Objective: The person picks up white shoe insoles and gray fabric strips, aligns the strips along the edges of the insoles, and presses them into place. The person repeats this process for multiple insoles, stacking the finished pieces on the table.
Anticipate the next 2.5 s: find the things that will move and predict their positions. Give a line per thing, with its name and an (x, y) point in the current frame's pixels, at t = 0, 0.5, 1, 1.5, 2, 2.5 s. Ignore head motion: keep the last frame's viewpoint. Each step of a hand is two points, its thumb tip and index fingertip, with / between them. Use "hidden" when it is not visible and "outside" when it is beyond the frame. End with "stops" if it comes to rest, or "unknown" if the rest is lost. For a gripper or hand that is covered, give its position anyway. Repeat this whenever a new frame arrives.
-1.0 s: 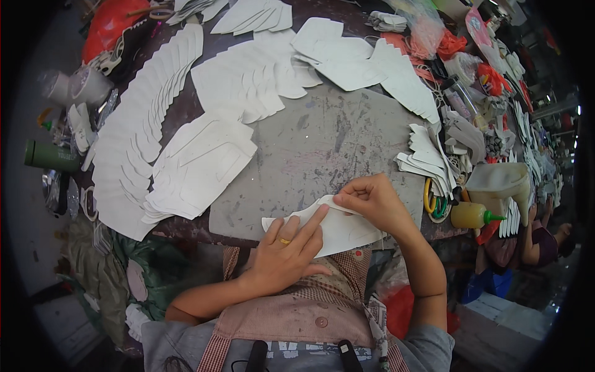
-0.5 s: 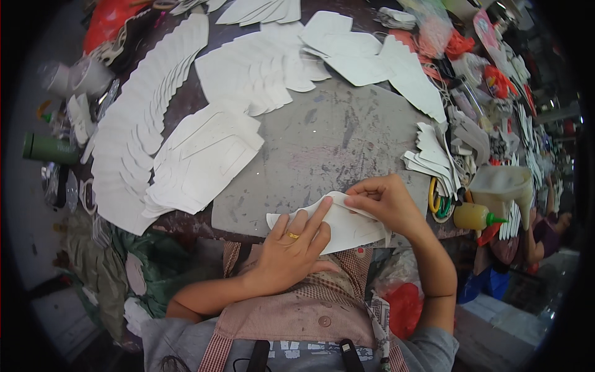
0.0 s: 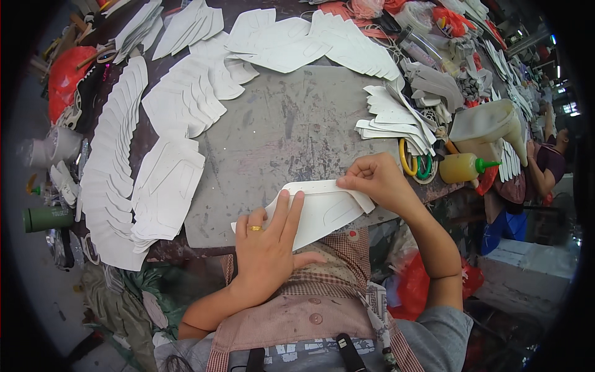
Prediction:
white shoe insole piece: (311, 214) (296, 211) (294, 212) (270, 224) (178, 174) hidden
narrow pale gray fabric strip: (327, 187) (328, 186) (327, 185) (279, 201) hidden hidden
stack of white insole pieces: (168, 189) (168, 189) (168, 189) (168, 189) (180, 184) (223, 189)
left hand: (321, 259)/(292, 200) (345, 256)/(339, 195) (349, 244)/(352, 191) (247, 222)/(217, 185) (171, 177)/(146, 147) (211, 227)/(163, 146)
right hand: (339, 183)/(351, 185) (358, 189)/(360, 189) (367, 206)/(375, 198) (381, 173)/(377, 176) (276, 229)/(274, 223) (221, 230)/(254, 119)

